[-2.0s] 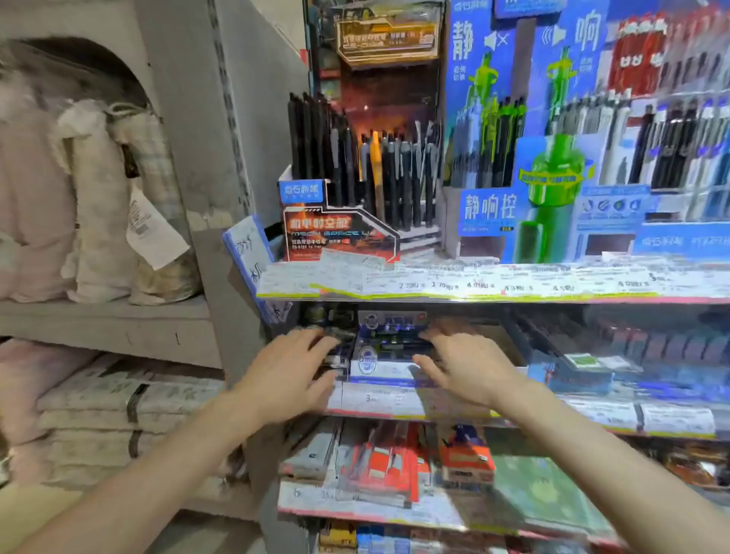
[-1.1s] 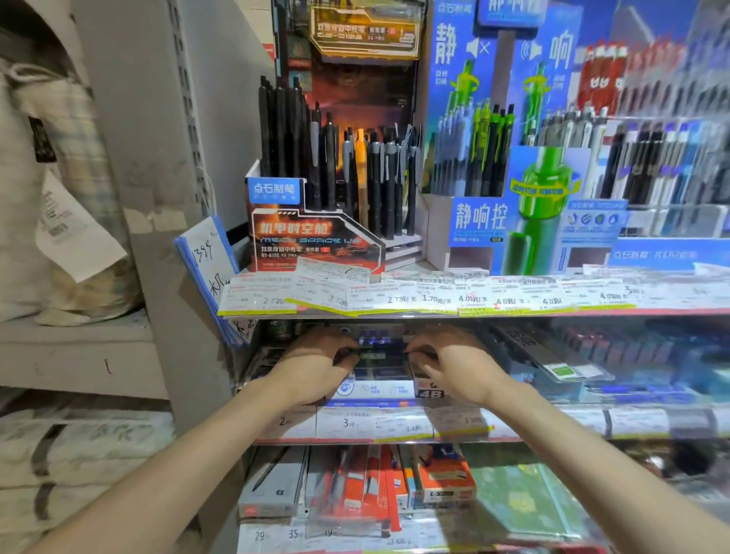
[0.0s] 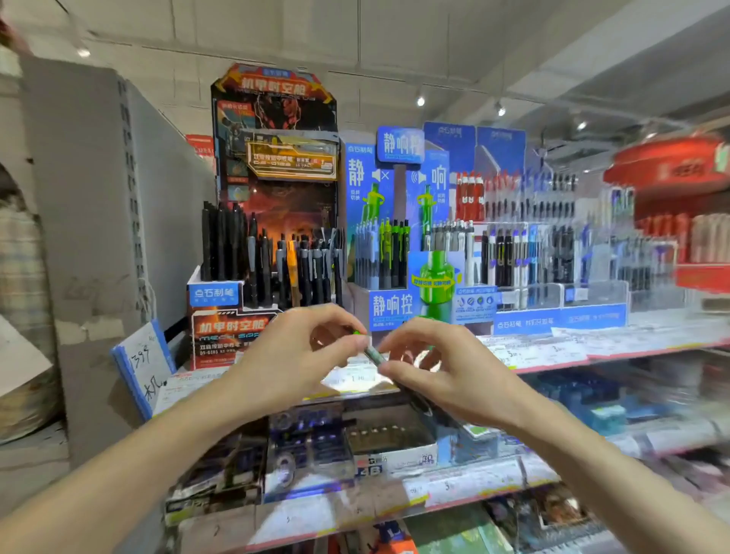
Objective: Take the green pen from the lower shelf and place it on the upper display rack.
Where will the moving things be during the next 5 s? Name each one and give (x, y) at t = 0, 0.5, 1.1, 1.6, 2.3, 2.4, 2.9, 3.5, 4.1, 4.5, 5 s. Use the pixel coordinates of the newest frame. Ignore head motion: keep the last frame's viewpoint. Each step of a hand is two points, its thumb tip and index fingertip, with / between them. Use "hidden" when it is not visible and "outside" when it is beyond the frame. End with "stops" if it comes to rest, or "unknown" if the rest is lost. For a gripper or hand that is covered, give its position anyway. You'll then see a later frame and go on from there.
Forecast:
green and black pen: (391, 372) (412, 315) (411, 235) (402, 238) (400, 258) stops
left hand: (367, 339)/(369, 340) (386, 274)/(387, 269) (378, 293)/(376, 291) (378, 294)/(376, 292) (377, 296)/(376, 293) (376, 295)/(376, 292) (363, 297)/(364, 288) (304, 500)/(304, 475) (277, 479)/(275, 462) (280, 468)/(275, 455) (278, 454)/(277, 435)
right hand: (381, 366)/(382, 356) (398, 304)/(397, 299) (413, 219)/(418, 211) (405, 221)/(410, 215) (400, 254)/(404, 245) (400, 254)/(404, 245) (402, 259)/(417, 239) (404, 479)/(408, 455) (381, 462)/(386, 450) (350, 428)/(347, 416) (352, 425)/(340, 420)

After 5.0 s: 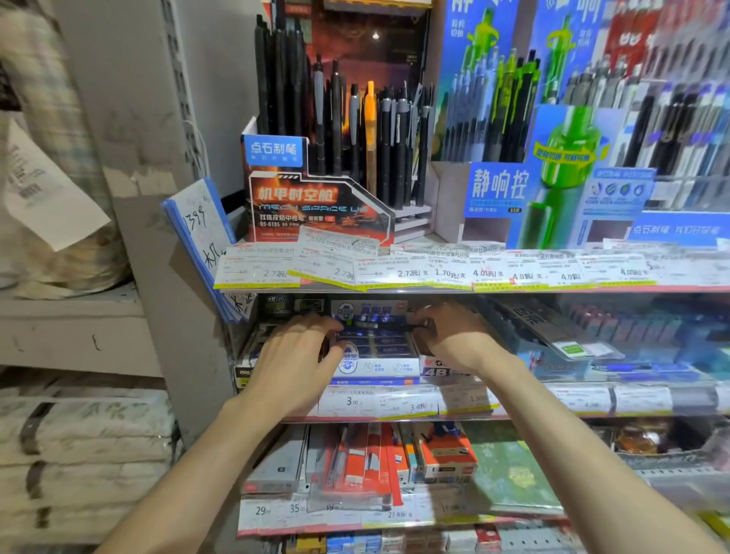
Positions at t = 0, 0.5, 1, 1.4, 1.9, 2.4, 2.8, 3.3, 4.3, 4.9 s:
green and black pen: (382, 328) (401, 351) (417, 341) (482, 252) (547, 130) (557, 27) (554, 65) (535, 91) (531, 108) (533, 112)
left hand: (342, 340)/(341, 323) (369, 348)/(363, 338) (385, 328)/(389, 333) (465, 219)/(461, 226) (520, 70)/(510, 73) (495, 154)/(493, 159) (497, 152)/(491, 157) (495, 156)/(489, 158) stops
right hand: (420, 324)/(406, 317) (438, 356)/(431, 350) (426, 352)/(423, 345) (478, 268)/(478, 259) (523, 110)/(533, 102) outside (560, 30)/(579, 26) (543, 66)/(554, 61) (542, 47)/(541, 55) (558, 57)/(555, 63)

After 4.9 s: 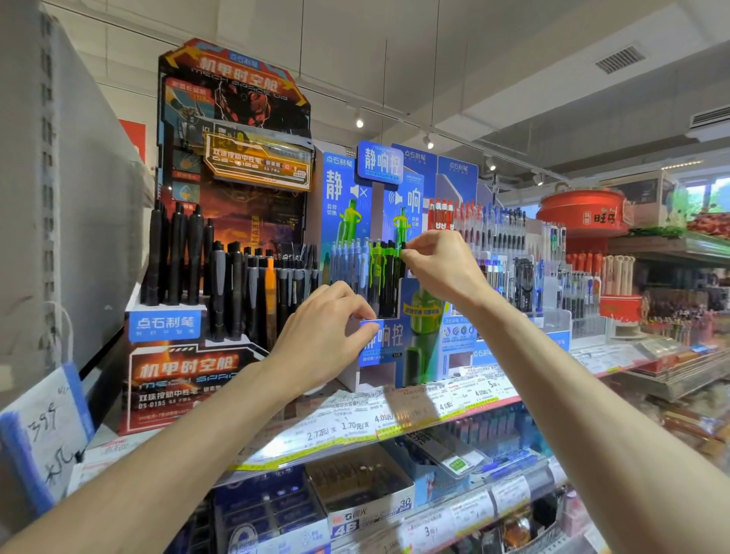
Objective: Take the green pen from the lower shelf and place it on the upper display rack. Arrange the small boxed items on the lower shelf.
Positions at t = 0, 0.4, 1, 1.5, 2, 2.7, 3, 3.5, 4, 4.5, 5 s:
green and black pen: (398, 280) (397, 280) (410, 293) hidden hidden hidden hidden hidden hidden hidden hidden
small blue boxed eraser: hidden hidden hidden hidden outside outside outside (183, 544) (219, 510) (268, 517) hidden
left hand: (379, 319)/(376, 318) (378, 320)/(375, 319) (363, 398)/(358, 368) outside outside outside outside outside outside outside outside
right hand: (408, 246)/(406, 247) (406, 249)/(404, 250) (404, 369)/(416, 333) outside outside (240, 553)/(250, 530) outside/(188, 514) (179, 551)/(183, 527) (223, 506)/(209, 495) (273, 515)/(264, 510) (248, 499)/(243, 498)

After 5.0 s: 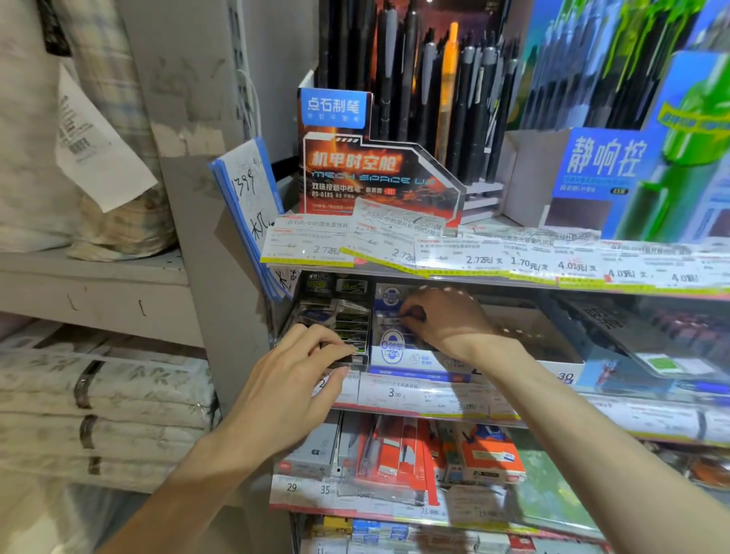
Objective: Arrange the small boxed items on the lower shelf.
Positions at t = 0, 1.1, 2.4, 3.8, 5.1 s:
small blue boxed eraser: (318, 316) (316, 324) (415, 326) hidden hidden
small blue boxed eraser: hidden hidden (316, 311) (305, 337) (419, 331)
left hand: (344, 368)/(350, 350) (320, 377)/(330, 348) (342, 359)/(345, 349) (296, 369)/(300, 344) (346, 353)/(349, 342)
right hand: (401, 315)/(397, 314) (311, 316)/(320, 316) (410, 324)/(408, 329) (315, 334)/(315, 328) (409, 335)/(409, 333)

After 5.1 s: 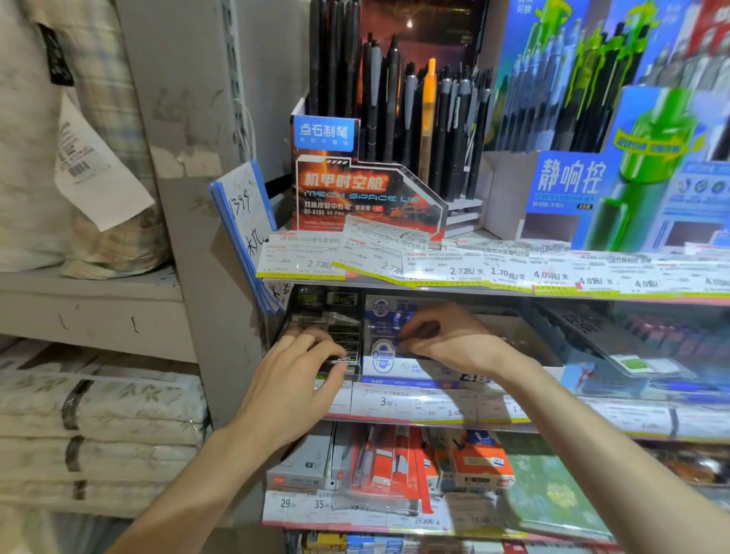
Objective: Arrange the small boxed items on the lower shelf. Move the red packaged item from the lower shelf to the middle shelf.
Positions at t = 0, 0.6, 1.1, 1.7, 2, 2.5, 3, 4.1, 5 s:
red packaged stationery set: (382, 468) (382, 468) (382, 468) (382, 468) (382, 468) (382, 468) (392, 466) (422, 503) outside
left hand: (339, 364)/(341, 354) (341, 364)/(341, 355) (343, 383)/(345, 364) (344, 380)/(346, 363) (350, 410)/(356, 387) (391, 526)/(387, 524) (353, 505)/(355, 510) (394, 526)/(390, 523) outside
right hand: (399, 345)/(399, 342) (407, 342)/(403, 333) (424, 360)/(424, 348) (421, 365)/(417, 350) (464, 405)/(476, 373) (498, 540)/(500, 533) (431, 503)/(433, 524) outside/(460, 548) outside

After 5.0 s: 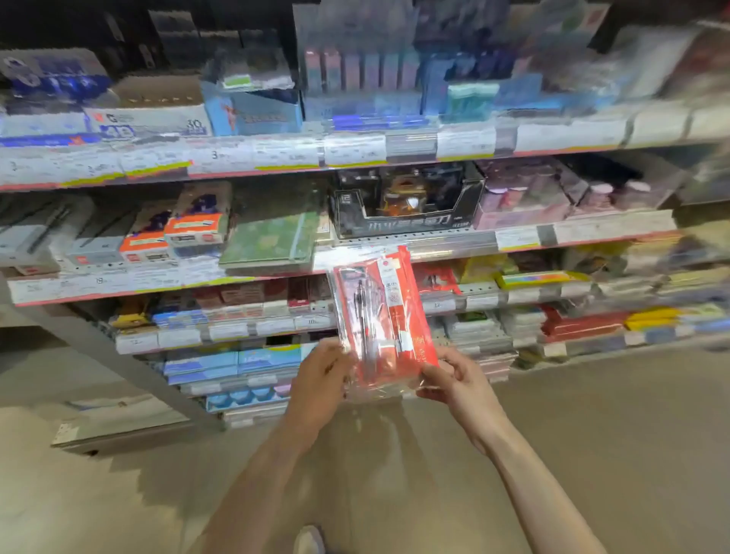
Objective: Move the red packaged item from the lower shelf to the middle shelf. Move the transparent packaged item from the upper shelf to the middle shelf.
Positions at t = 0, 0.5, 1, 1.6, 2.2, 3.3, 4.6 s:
red packaged stationery set: (382, 322) (411, 329) (405, 290) (405, 279) (406, 281) (384, 271) (384, 271)
left hand: (354, 355)/(355, 360) (387, 352)/(388, 344) (382, 297)/(385, 291) (402, 295)/(392, 276) (392, 289)/(385, 271) (313, 299)/(317, 290) (227, 94)/(227, 94)
right hand: (423, 365)/(413, 358) (442, 367)/(434, 361) (429, 309)/(423, 311) (424, 287)/(427, 276) (426, 284)/(436, 278) (400, 308)/(407, 295) (274, 85)/(274, 90)

